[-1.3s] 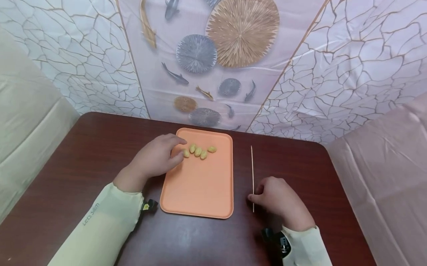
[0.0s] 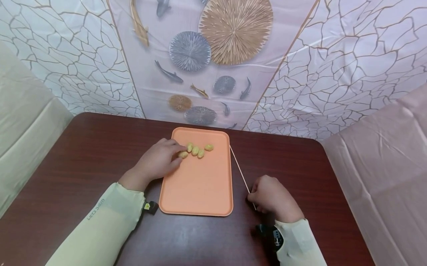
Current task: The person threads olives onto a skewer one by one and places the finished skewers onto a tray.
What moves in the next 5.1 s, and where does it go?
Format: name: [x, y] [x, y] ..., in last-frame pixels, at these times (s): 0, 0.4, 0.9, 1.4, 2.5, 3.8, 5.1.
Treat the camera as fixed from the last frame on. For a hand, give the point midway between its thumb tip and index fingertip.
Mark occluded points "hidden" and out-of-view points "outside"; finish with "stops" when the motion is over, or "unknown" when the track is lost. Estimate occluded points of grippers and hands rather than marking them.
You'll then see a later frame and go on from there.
thin wooden skewer: [243, 177] [246, 171] [252, 166] [234, 160] [216, 164] [217, 165] [211, 167]
green olive: [183, 154] [183, 155] [178, 149] [176, 145] [177, 144] [178, 145] [178, 148]
left hand: [189, 153] [189, 155] [186, 149] [183, 146] [184, 146] [186, 147] [185, 150]
right hand: [258, 199] [262, 193] [266, 183] [255, 174] [247, 176] [240, 174] [233, 177]

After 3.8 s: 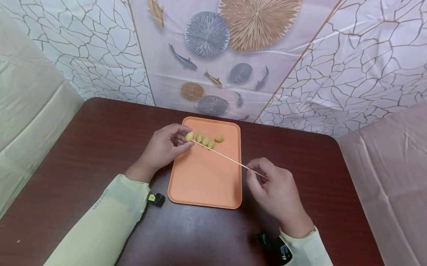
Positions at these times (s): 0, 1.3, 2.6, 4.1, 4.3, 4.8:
thin wooden skewer: [230, 159] [223, 160] [225, 160] [222, 163] [220, 162] [217, 164]
right hand: [254, 169] [246, 172] [248, 171] [247, 180] [240, 177] [236, 178]

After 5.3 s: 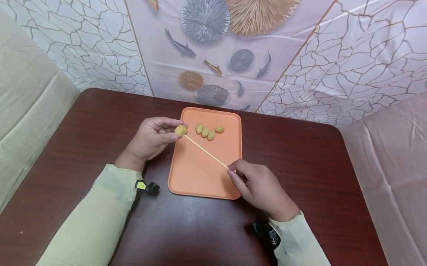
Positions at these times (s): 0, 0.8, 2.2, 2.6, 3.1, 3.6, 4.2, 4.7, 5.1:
green olive: [180, 131] [180, 132] [170, 120] [183, 128] [185, 128] [186, 129] [188, 133] [189, 134] [189, 137]
left hand: [185, 130] [184, 131] [177, 121] [188, 129] [190, 130] [192, 130] [194, 135] [193, 134] [194, 139]
right hand: [233, 174] [229, 172] [230, 172] [232, 170] [237, 168] stops

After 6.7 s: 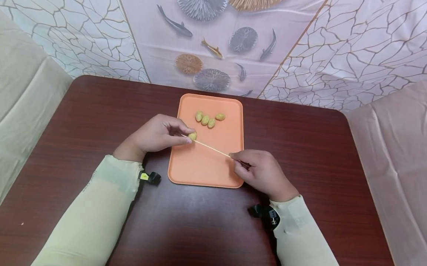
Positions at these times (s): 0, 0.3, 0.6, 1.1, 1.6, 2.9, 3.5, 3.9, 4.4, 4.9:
left hand: [197, 138] [200, 141] [201, 146] [199, 142] [201, 141] [200, 135] [199, 132] [200, 134] [204, 136] [207, 137]

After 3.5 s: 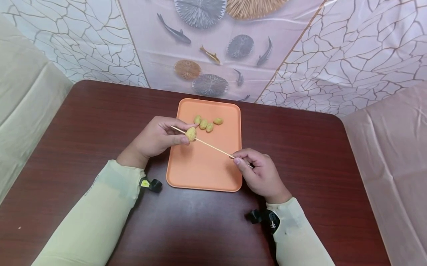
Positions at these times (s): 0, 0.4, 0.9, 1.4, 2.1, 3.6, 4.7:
thin wooden skewer: [213, 147] [211, 147] [211, 147] [210, 146] [208, 146] [204, 147] [218, 137]
green olive: [191, 134] [192, 135] [196, 137] [199, 139] [205, 144] [221, 157] [234, 148]
left hand: [197, 136] [198, 138] [202, 140] [205, 140] [210, 145] [225, 158] [225, 148]
right hand: [238, 159] [236, 159] [235, 159] [233, 158] [232, 160] [229, 163] [242, 153]

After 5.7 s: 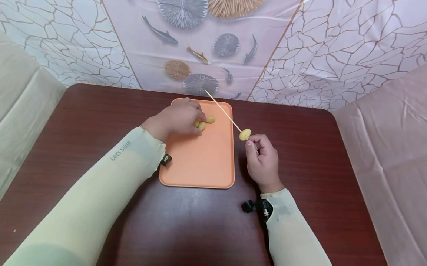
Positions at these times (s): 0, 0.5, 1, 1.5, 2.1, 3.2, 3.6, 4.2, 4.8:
thin wooden skewer: [233, 122] [231, 123] [223, 130] [220, 134] [215, 137] stops
green olive: [245, 134] [244, 135] [236, 141] [234, 143] [228, 146] stops
green olive: [202, 126] [201, 124] [190, 131] [176, 118] [174, 115] [178, 116] [180, 117] [187, 121] [198, 126]
left hand: [207, 127] [207, 125] [197, 133] [183, 120] [181, 118] [184, 118] [185, 119] [193, 123] [204, 128]
right hand: [251, 141] [250, 142] [243, 147] [241, 148] [236, 150] stops

